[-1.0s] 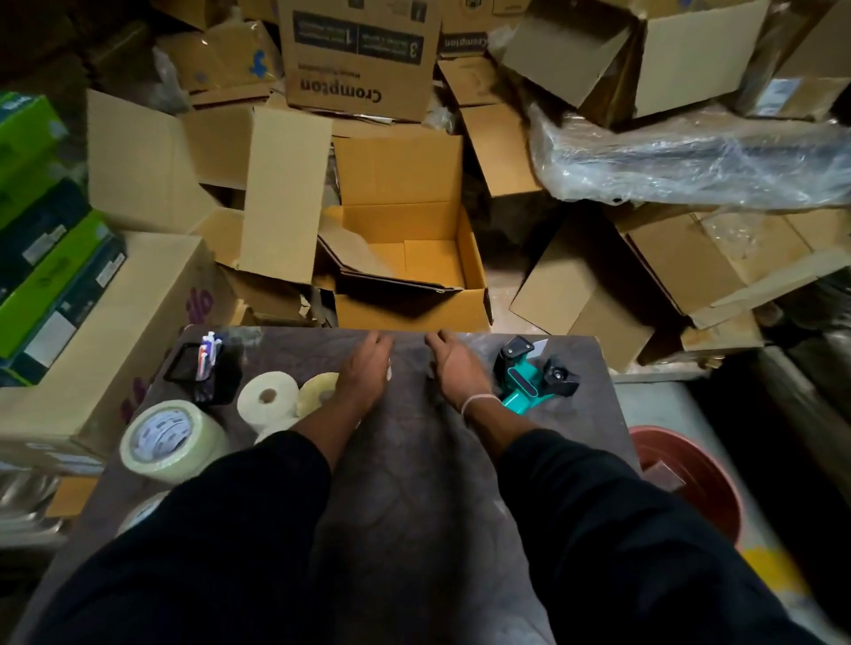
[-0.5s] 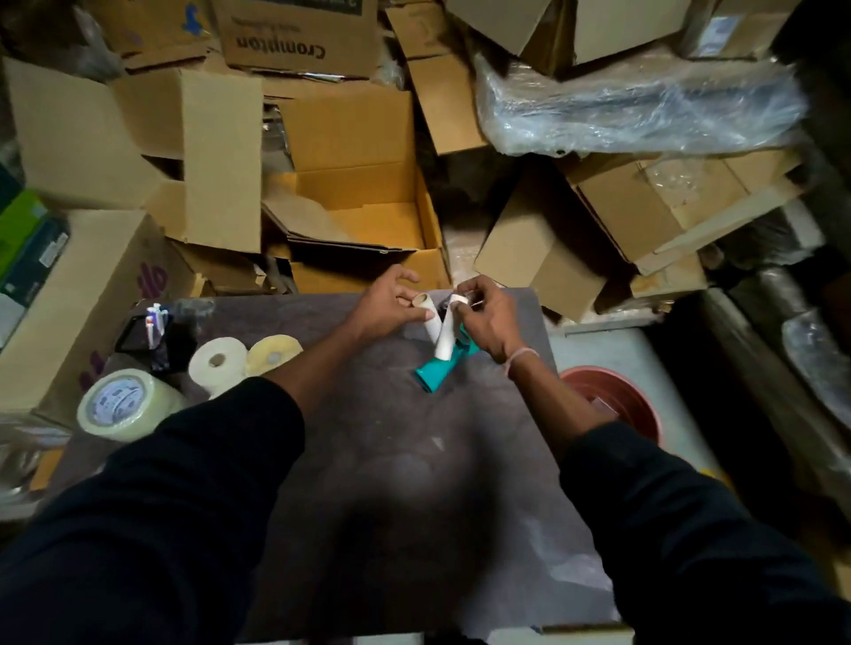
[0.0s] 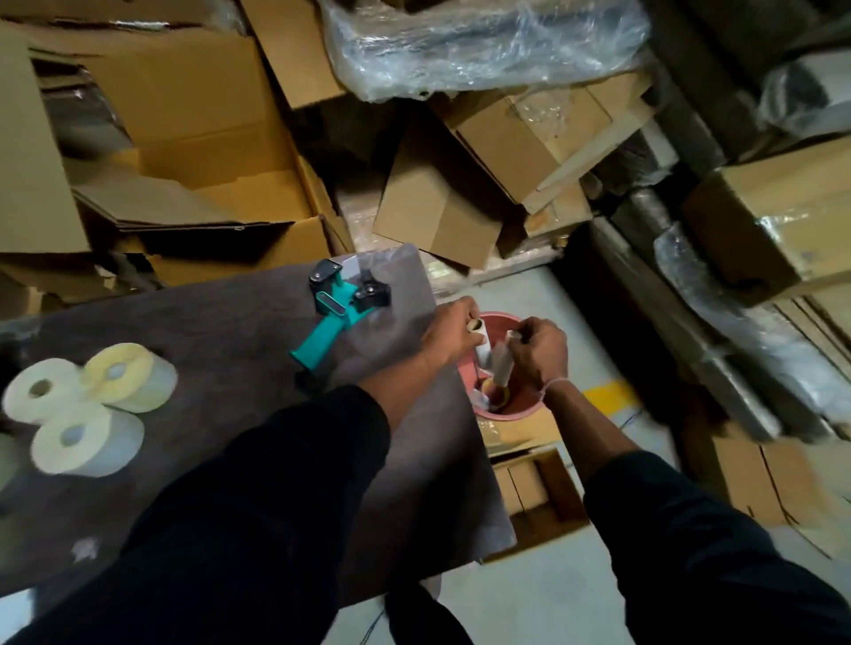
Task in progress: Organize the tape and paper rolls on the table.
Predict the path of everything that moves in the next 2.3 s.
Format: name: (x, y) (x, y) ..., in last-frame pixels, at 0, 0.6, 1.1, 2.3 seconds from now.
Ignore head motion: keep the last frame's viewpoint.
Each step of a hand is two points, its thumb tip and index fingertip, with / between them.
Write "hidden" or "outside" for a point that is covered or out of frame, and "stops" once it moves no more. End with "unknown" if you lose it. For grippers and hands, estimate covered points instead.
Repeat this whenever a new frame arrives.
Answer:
left hand: (481, 340)/(476, 321) (396, 356)/(397, 330) (217, 371)/(219, 349) (149, 381)/(152, 352)
right hand: (512, 340)/(514, 340) (482, 349)/(475, 338) (312, 345)/(305, 340) (286, 347)/(295, 328)

